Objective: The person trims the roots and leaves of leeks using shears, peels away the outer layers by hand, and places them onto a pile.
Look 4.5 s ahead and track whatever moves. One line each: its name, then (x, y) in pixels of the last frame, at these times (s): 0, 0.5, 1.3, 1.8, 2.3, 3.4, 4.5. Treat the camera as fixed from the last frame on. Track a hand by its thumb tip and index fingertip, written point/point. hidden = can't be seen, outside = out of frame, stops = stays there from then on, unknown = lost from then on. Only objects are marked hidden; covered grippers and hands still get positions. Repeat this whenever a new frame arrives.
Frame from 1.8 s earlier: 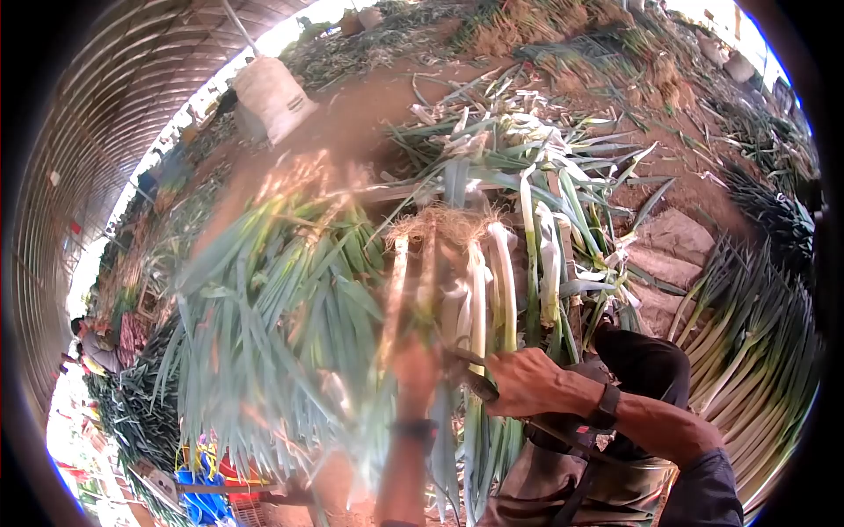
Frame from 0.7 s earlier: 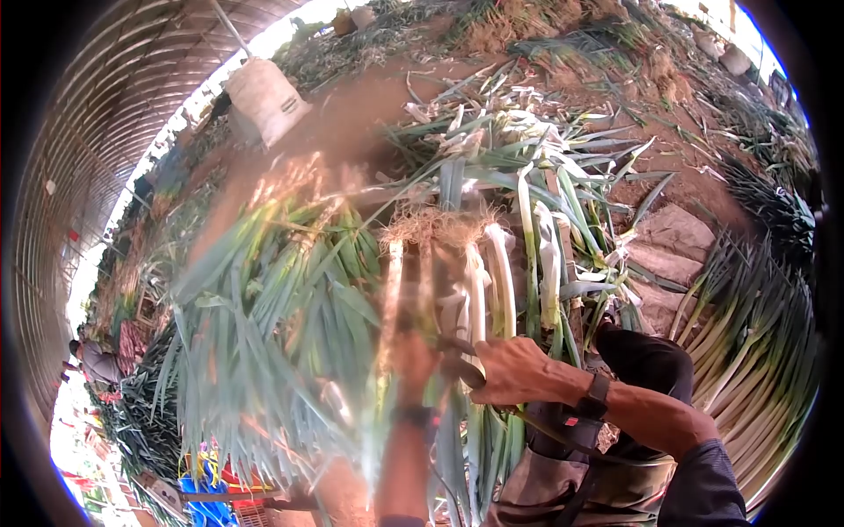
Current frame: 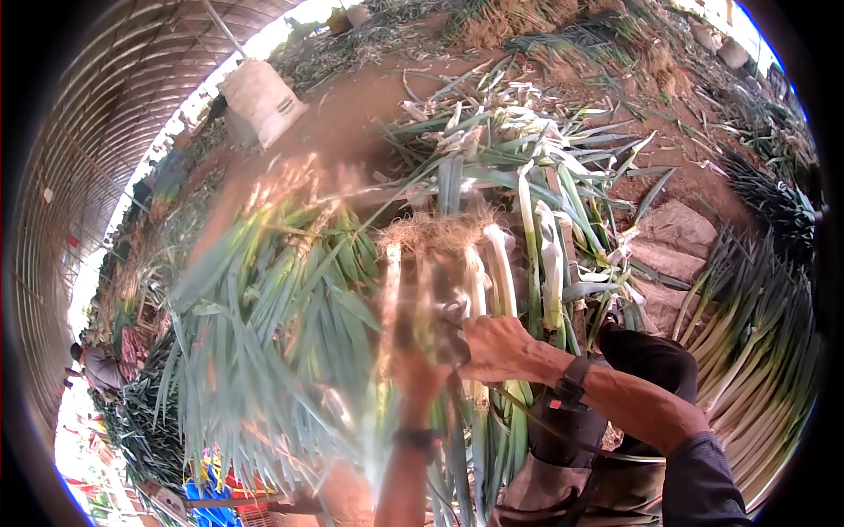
metal shears with hose: (454, 343) (444, 307) (494, 405) (490, 394) (481, 388) (424, 440) (431, 443)
bunch of leeks: (446, 343) (445, 342) (450, 348) (448, 349) (447, 351) (441, 363) (442, 364)
left hand: (448, 358)/(407, 337) (447, 370)/(418, 344) (456, 386)/(418, 351) (454, 416)/(429, 395) (445, 377)/(424, 348) (393, 414)/(377, 404) (398, 404)/(373, 398)
right hand: (463, 371)/(449, 324) (459, 322)/(463, 309) (528, 441)/(533, 402) (519, 433)/(524, 393) (508, 425)/(517, 383) (444, 469)/(448, 435) (448, 469)/(459, 441)

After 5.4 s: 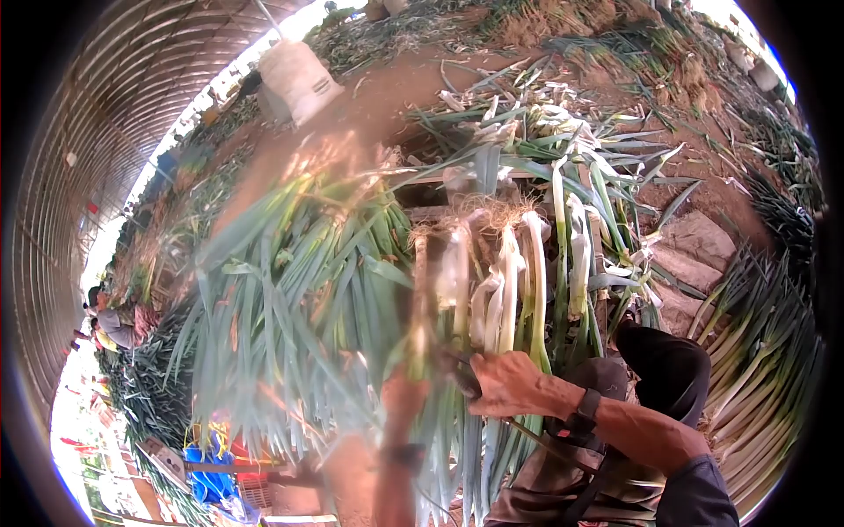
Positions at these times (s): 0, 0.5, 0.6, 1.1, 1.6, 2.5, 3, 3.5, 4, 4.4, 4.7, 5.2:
metal shears with hose: (460, 374) (449, 329) (447, 318) (451, 322) (479, 412) (457, 357) (508, 364) (580, 323) (580, 314) (586, 318) stops
bunch of leeks: (471, 340) (465, 337) (464, 335) (461, 343) (463, 351) (458, 338) (466, 335) (478, 334) (482, 327) (485, 322) stops
left hand: (426, 381)/(405, 367) (416, 382)/(410, 371) (415, 382)/(410, 374) (412, 373)/(413, 367) (410, 382)/(411, 371) (412, 371)/(409, 372) (419, 351)/(411, 322) (462, 330)/(444, 329) (467, 332)/(447, 332) (472, 329)/(446, 326) (480, 333)/(453, 329) (477, 331)/(452, 330)
right hand: (471, 406)/(483, 374) (464, 355)/(457, 330) (460, 345)/(453, 320) (469, 346)/(459, 329) (508, 444)/(513, 406) (469, 393)/(477, 360) (530, 403)/(541, 364) (588, 353)/(604, 319) (581, 348)/(589, 321) (554, 307)/(565, 304) (535, 298)/(547, 292) (518, 310)/(530, 311)

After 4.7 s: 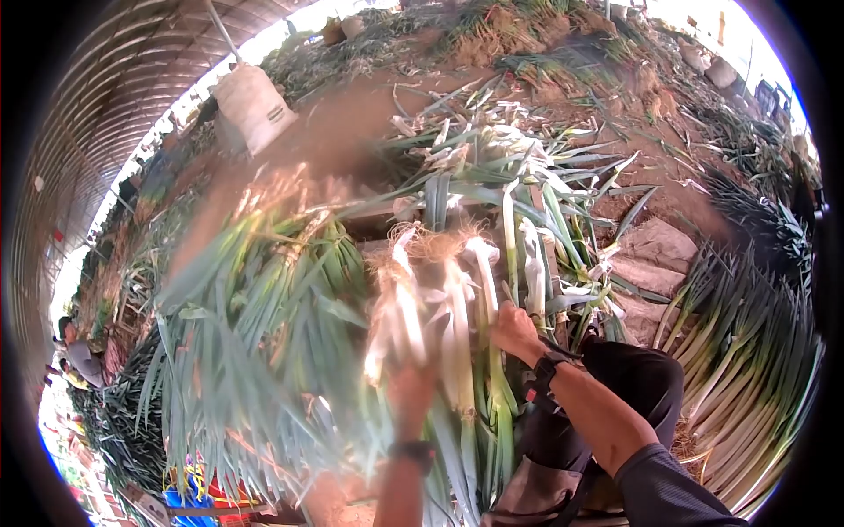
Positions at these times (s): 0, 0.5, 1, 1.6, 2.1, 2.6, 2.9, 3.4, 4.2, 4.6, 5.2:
bunch of leeks: (446, 353) (447, 352) (430, 348) (426, 349) (439, 355) (429, 368) (425, 368) (410, 382) (399, 415) (431, 433) (462, 470)
peeled outer leek layers: hidden hidden hidden hidden hidden hidden hidden hidden (480, 387) (499, 347) (554, 244)
left hand: (438, 367)/(412, 365) (436, 365)/(411, 366) (434, 368)/(412, 367) (398, 389)/(397, 386) (454, 383)/(456, 374) (451, 393)/(436, 371) (438, 381)/(430, 363) (434, 402)/(417, 386) (436, 460)/(415, 431) (446, 509)/(428, 488) outside/(440, 524)
right hand: (492, 328)/(504, 321) (475, 342)/(488, 342) (462, 359)/(467, 370) (453, 371)/(441, 365) (442, 375)/(431, 366) (431, 388)/(425, 353) (433, 406)/(422, 363) (416, 428)/(437, 425) (463, 331)/(466, 319) (490, 270)/(492, 274) (590, 178)/(591, 179)

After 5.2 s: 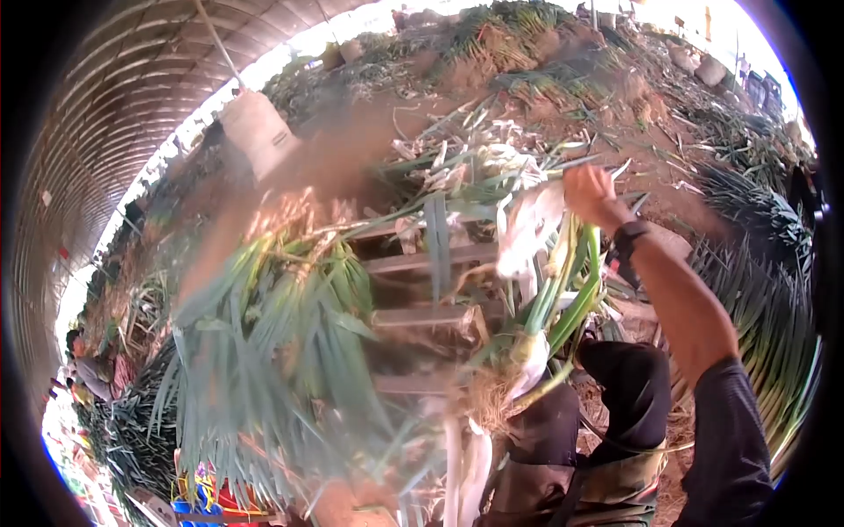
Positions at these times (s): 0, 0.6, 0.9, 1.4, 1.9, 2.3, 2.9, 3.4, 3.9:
bunch of leeks: (466, 468) (420, 448) (431, 445) (457, 440) (390, 460) (370, 448) (358, 454) (345, 480) (328, 470)
peeled outer leek layers: (541, 250) (515, 394) (474, 407) (507, 359) (522, 310) (492, 424) (462, 368) (467, 316) (449, 70)
left hand: outside/(445, 521) (445, 504)/(442, 490) (459, 507)/(442, 490) (454, 520)/(443, 483) (429, 515)/(424, 499) (416, 506)/(416, 504) (409, 490)/(411, 486) (409, 470)/(410, 465) (392, 486)/(395, 479)
right hand: (570, 187)/(571, 188) (498, 351)/(462, 315) (483, 370)/(449, 337) (490, 301)/(494, 299) (527, 278)/(522, 267) (481, 374)/(452, 363) (453, 322)/(444, 317) (476, 318)/(463, 296) (438, 156)/(427, 136)

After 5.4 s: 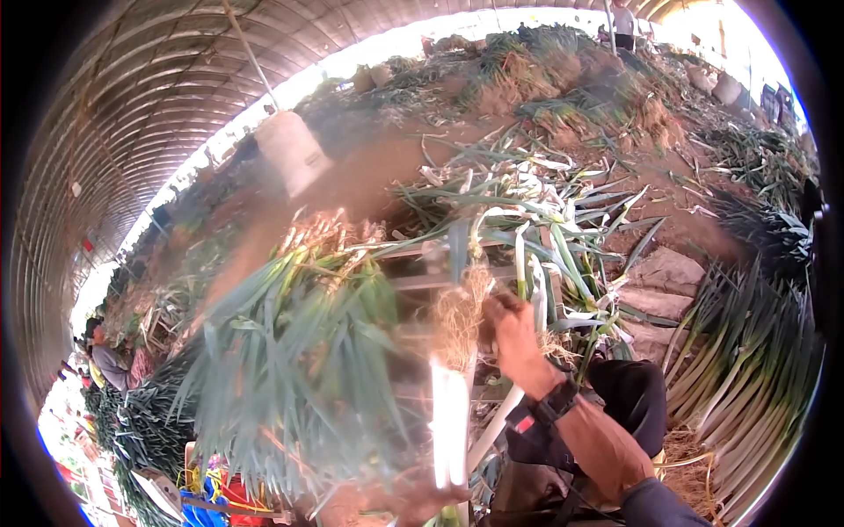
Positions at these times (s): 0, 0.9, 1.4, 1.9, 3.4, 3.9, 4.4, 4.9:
bunch of leeks: (451, 428) (447, 430) (475, 420) (470, 424) (323, 414) (308, 393) (329, 392) (331, 395)
left hand: (451, 489)/(453, 473) (461, 474)/(445, 452) (476, 469)/(456, 449) (468, 469)/(453, 440) (345, 443)/(351, 412) (349, 414)/(336, 400) (373, 412)/(368, 407) (370, 410)/(363, 407)
right hand: (493, 303)/(484, 307) (464, 405)/(452, 386) (518, 314)/(519, 319) (480, 360)/(479, 343) (429, 458)/(422, 453) (444, 453)/(437, 447) (461, 463)/(448, 460) (572, 382)/(561, 361)

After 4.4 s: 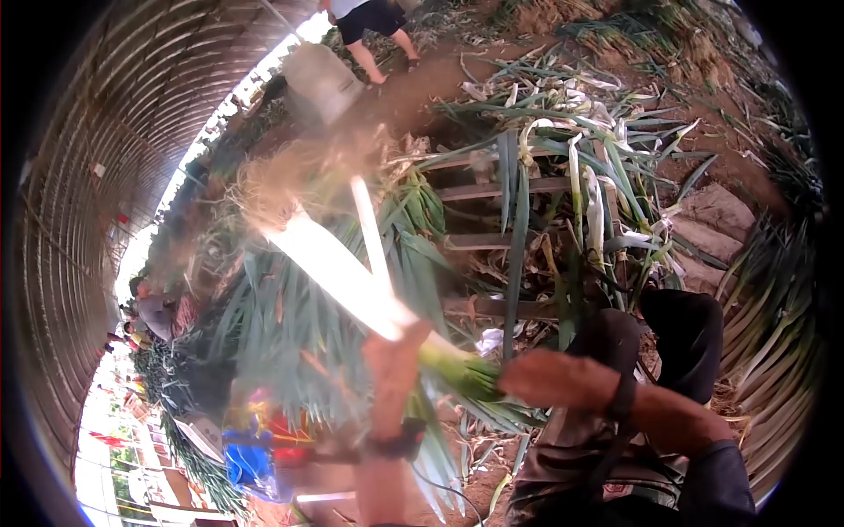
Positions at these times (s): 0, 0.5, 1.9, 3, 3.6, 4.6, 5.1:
metal shears with hose: (600, 279) (600, 279) (554, 385) (533, 410) (535, 392) (520, 424) (529, 412)
bunch of leeks: (372, 303) (375, 307) (346, 317) (307, 366) (314, 331) (343, 295) (343, 301)
left hand: (421, 325)/(415, 320) (418, 323)/(410, 320) (410, 342)/(383, 312) (373, 423)/(368, 375) (378, 349)/(352, 321) (388, 302)/(379, 297) (387, 306)/(375, 303)
right hand: (514, 386)/(500, 383) (630, 305)/(620, 281) (615, 441)/(574, 414) (601, 431)/(569, 415) (602, 439)/(561, 401) (568, 457)/(542, 422) (577, 444)/(549, 415)

